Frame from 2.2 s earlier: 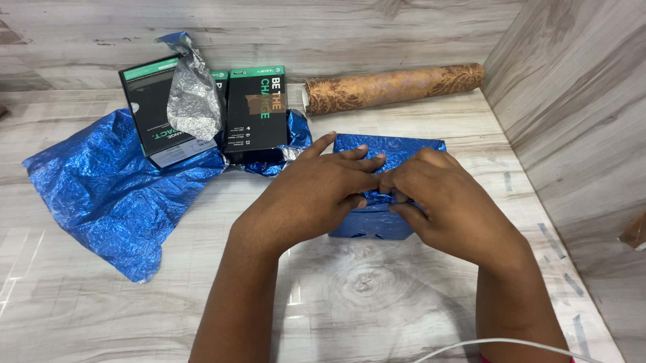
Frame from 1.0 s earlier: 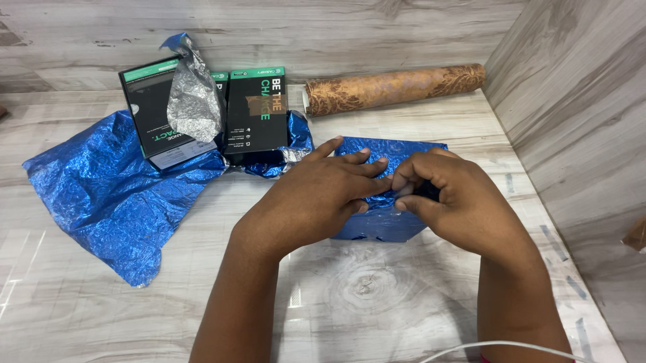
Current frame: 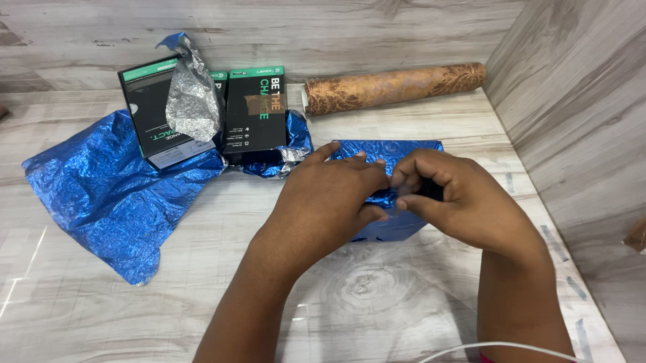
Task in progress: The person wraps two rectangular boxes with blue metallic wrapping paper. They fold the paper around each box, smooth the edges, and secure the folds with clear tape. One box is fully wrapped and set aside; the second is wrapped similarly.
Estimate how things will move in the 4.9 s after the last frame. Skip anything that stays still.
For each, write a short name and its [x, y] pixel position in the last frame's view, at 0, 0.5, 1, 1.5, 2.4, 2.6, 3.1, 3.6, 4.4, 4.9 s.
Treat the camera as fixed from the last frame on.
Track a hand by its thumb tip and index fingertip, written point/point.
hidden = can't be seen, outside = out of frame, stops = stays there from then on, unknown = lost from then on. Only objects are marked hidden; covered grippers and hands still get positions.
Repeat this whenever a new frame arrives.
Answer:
left hand: [383, 222]/[381, 188] [408, 220]/[385, 188] [395, 211]/[386, 182] [394, 214]/[385, 191] [395, 212]/[387, 193] [395, 216]/[385, 193] [391, 213]/[380, 191] [387, 212]/[373, 193] [399, 234]/[413, 148] [392, 218]/[400, 140]
right hand: [401, 207]/[398, 189] [400, 204]/[400, 186] [400, 194]/[397, 180] [397, 187]/[402, 180] [398, 175]/[402, 167] [400, 164]/[405, 153] [407, 257]/[396, 194] [393, 256]/[385, 184] [423, 228]/[428, 123] [421, 212]/[418, 117]

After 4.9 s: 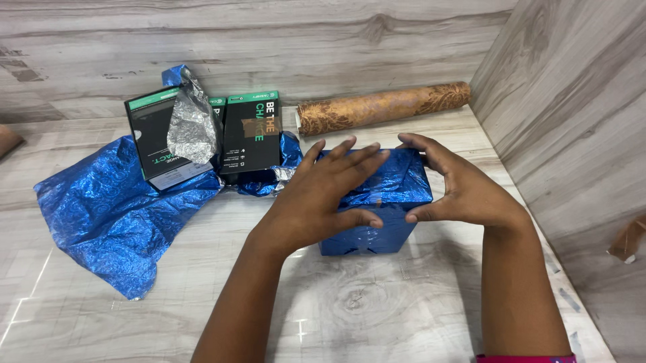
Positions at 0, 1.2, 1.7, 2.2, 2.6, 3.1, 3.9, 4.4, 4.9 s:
box wrapped in blue metallic paper: [376, 200] [380, 170] [376, 169] [375, 169] [374, 168] [375, 171] [382, 163] [398, 158] [440, 132]
left hand: [378, 231]/[383, 158] [358, 197]/[371, 131] [378, 215]/[372, 137] [383, 208]/[373, 150] [377, 226]/[379, 179] [330, 184]/[323, 148] [373, 218]/[336, 153] [377, 221]/[352, 162] [378, 225]/[367, 177]
right hand: [407, 225]/[401, 137] [414, 203]/[406, 137] [409, 204]/[405, 134] [399, 211]/[402, 143] [401, 220]/[399, 157] [404, 157]/[409, 135] [368, 206]/[379, 158] [354, 198]/[374, 149] [395, 160]/[419, 124]

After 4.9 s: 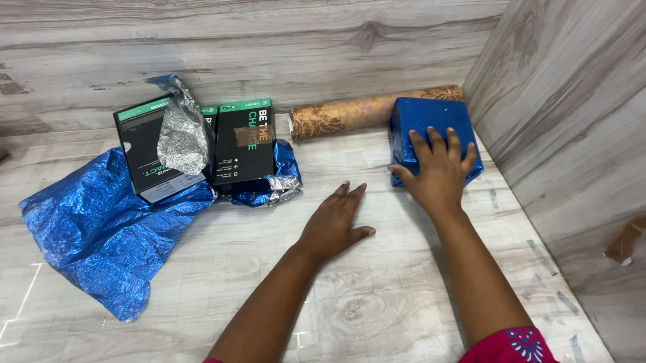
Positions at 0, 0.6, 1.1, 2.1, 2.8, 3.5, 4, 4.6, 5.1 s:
box wrapped in blue metallic paper: [434, 141] [466, 124] [459, 128] stops
black 'Big Impact' box: [157, 150] [157, 150] [157, 150] [157, 150] [157, 150] [160, 152] [159, 150] [160, 149] [187, 117]
large blue and silver wrapping sheet: [109, 228] [109, 228] [109, 228] [109, 228] [109, 228] [109, 232] [103, 228] [104, 224] [138, 187]
black 'Be The Change' box with brown tape and foil: [244, 143] [244, 143] [244, 143] [245, 147] [258, 151] [263, 146] stops
left hand: [375, 235]/[362, 186] [374, 234]/[364, 188] [311, 176]/[295, 155] [268, 168]/[252, 157] [296, 178]/[270, 157] [235, 184]/[198, 151] [214, 180]/[183, 157] [205, 178]/[172, 157] [206, 153]/[172, 132]
right hand: [390, 169]/[412, 133] [438, 151]/[464, 123] [430, 156]/[471, 127] [351, 214]/[351, 186] stops

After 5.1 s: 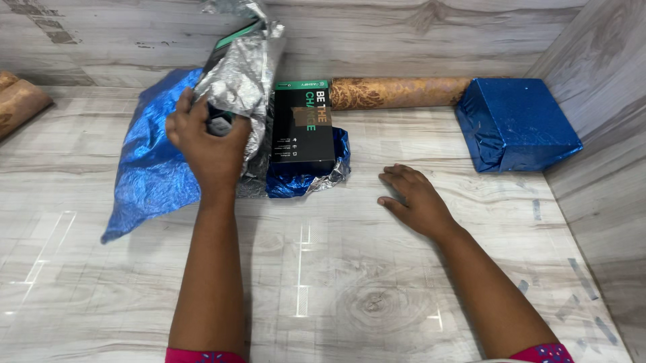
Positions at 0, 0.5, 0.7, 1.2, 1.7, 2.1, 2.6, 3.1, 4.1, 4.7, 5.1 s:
black 'Big Impact' box: [230, 81] [385, 162] [386, 172] [395, 236] [396, 236] [403, 237] [427, 238] [427, 236] [430, 230] [394, 303] [421, 267]
large blue and silver wrapping sheet: [177, 146] [318, 135] [323, 139] [334, 253] [334, 253] [334, 254] [349, 253] [353, 252] [336, 247] [351, 160] [327, 153]
left hand: [244, 121]/[213, 95] [351, 208]/[371, 166] [345, 229]/[376, 183] [368, 286]/[411, 237] [348, 260]/[362, 183] [341, 259]/[340, 224] [340, 244]/[326, 228] [333, 225]/[330, 191] [284, 179]/[271, 160] [300, 119]/[291, 107] [357, 188]/[366, 174]
right hand: [382, 203]/[383, 178] [464, 154]/[446, 152] [456, 155]/[443, 154] [455, 162]/[447, 161] [405, 200]/[404, 181] [358, 258]/[363, 222] [386, 252]/[390, 210] [399, 262]/[423, 174] [395, 222]/[425, 148] [379, 320]/[350, 218] [394, 231]/[386, 183]

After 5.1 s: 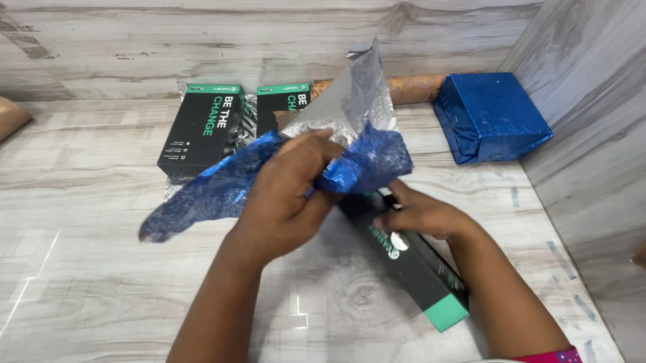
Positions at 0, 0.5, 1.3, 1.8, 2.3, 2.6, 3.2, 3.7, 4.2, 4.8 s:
black 'Big Impact' box: [409, 257] [488, 210] [392, 244] [431, 209] [424, 222] [416, 226] [413, 226] [399, 227] stops
large blue and silver wrapping sheet: [308, 151] [398, 180] [396, 179] [372, 223] [356, 239] [356, 239] [340, 256] [331, 258] stops
left hand: [340, 183]/[347, 170] [431, 350]/[439, 344] [384, 362]/[391, 351] [343, 318]/[356, 315] [336, 317]/[377, 255] [394, 276]/[373, 207] [362, 285]/[354, 228] [337, 274]/[338, 222] [336, 276]/[339, 225] [360, 263]/[343, 216]
right hand: [381, 225]/[370, 179] [480, 155]/[485, 125] [377, 272]/[353, 189] [396, 199]/[411, 153] [390, 223]/[413, 169] [382, 225]/[407, 171] [381, 227]/[406, 176] [371, 225]/[400, 183] [452, 226]/[469, 224] [454, 246]/[460, 252]

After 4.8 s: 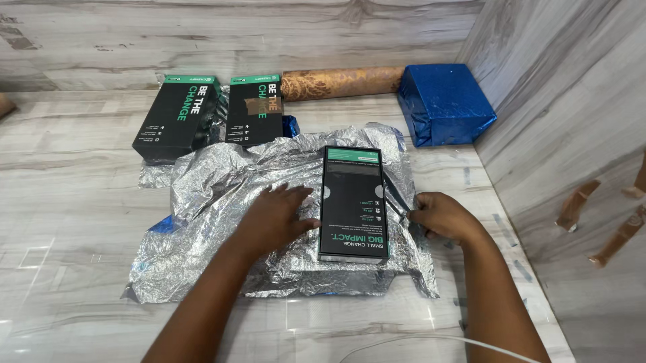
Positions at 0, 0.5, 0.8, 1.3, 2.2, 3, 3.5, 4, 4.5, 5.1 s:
large blue and silver wrapping sheet: [288, 217] [285, 211] [283, 210] [272, 211] [264, 209] [271, 217] [269, 212] [269, 210] [266, 216] [261, 210]
left hand: [319, 228]/[306, 187] [341, 272]/[332, 198] [342, 269]/[330, 199] [340, 269]/[329, 199] [344, 261]/[333, 196] [381, 147]/[376, 143] [377, 136]/[369, 131] [375, 136]/[368, 131] stops
right hand: [408, 216]/[414, 221] [409, 209]/[407, 207] [401, 205]/[399, 196] [390, 205]/[391, 175] [378, 212]/[376, 176] [379, 223]/[373, 185] [379, 234]/[367, 193] [384, 247]/[377, 216] [380, 227]/[376, 222] [369, 210]/[372, 176]

